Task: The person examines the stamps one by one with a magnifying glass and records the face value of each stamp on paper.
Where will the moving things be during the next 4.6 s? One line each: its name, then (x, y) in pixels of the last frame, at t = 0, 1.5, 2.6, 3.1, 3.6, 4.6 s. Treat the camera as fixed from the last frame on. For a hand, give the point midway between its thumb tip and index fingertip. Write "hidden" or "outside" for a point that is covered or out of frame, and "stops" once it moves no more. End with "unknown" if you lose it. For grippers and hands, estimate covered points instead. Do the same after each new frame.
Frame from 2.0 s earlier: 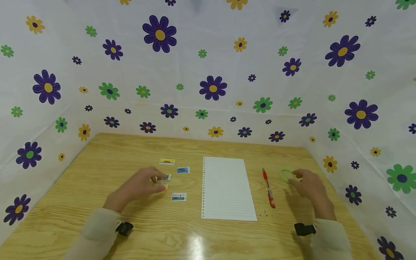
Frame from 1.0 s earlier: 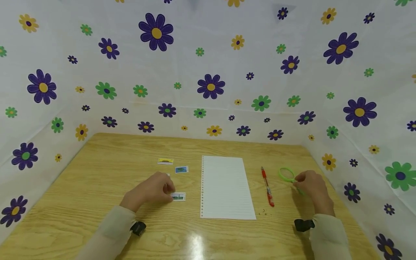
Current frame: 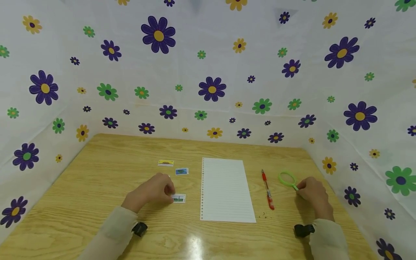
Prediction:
green magnifying glass: (292, 184) (247, 179) (223, 182) (213, 185) (206, 187) (199, 194)
right hand: (296, 188) (254, 180) (231, 183) (222, 184) (216, 187) (208, 192)

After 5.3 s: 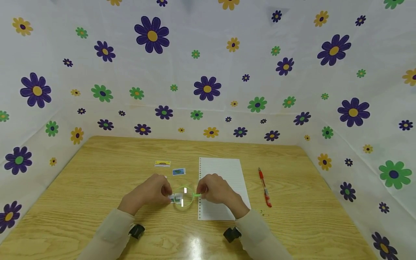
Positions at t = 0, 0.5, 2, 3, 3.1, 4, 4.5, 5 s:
green magnifying glass: (193, 196) (192, 198) (192, 198) (219, 181) (223, 181) (255, 176) (270, 175) (280, 177)
right hand: (202, 194) (201, 195) (202, 196) (227, 182) (231, 181) (261, 179) (275, 177) (286, 180)

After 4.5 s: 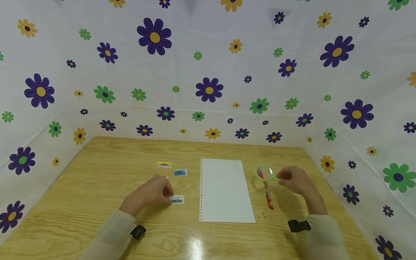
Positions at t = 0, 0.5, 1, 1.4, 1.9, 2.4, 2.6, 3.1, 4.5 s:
green magnifying glass: (272, 176) (283, 179) (291, 183) (294, 186) (295, 187) (297, 187) (297, 187) (298, 187) hidden
left hand: (175, 198) (175, 198) (175, 198) (175, 198) (174, 198) (175, 198) (175, 198) (175, 198) (206, 188)
right hand: (277, 179) (288, 182) (298, 186) (300, 188) (301, 189) (302, 190) (302, 191) (302, 191) (266, 177)

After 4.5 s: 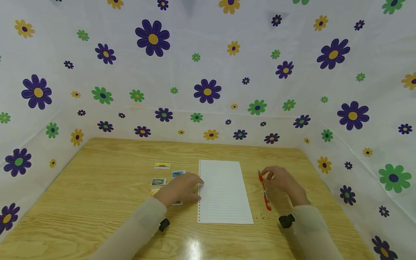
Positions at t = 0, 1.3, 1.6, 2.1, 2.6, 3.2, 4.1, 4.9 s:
red pen: (265, 191) (256, 181) (253, 169) (249, 154) (246, 159) (233, 158) (224, 157) (223, 159)
right hand: (263, 178) (259, 176) (255, 169) (246, 165) (236, 164) (221, 165) (213, 164) (212, 164)

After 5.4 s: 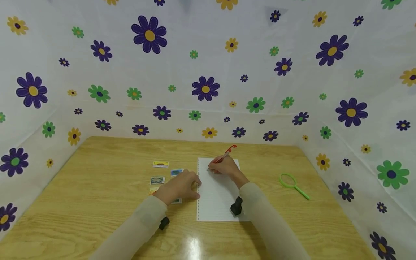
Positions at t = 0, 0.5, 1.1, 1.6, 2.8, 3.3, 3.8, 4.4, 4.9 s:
red pen: (222, 157) (223, 157) (224, 157) (224, 156) (223, 158) (224, 158) (226, 157) (230, 164) (240, 168)
right hand: (211, 165) (211, 163) (212, 163) (212, 163) (212, 163) (212, 163) (214, 163) (222, 164) (232, 164)

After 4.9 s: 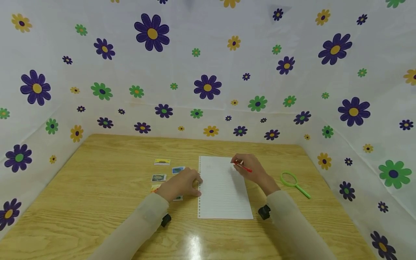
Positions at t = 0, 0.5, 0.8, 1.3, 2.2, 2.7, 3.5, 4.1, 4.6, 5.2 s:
red pen: (241, 166) (251, 178) (259, 183) (265, 187) stops
left hand: (203, 187) (204, 187) (204, 187) (203, 187) (203, 187) (203, 187) (196, 176) (171, 178) (160, 183) (156, 186)
right hand: (234, 163) (247, 167) (255, 170) (260, 173) (261, 174) (260, 174) (264, 170) (277, 175) (291, 180) (298, 186)

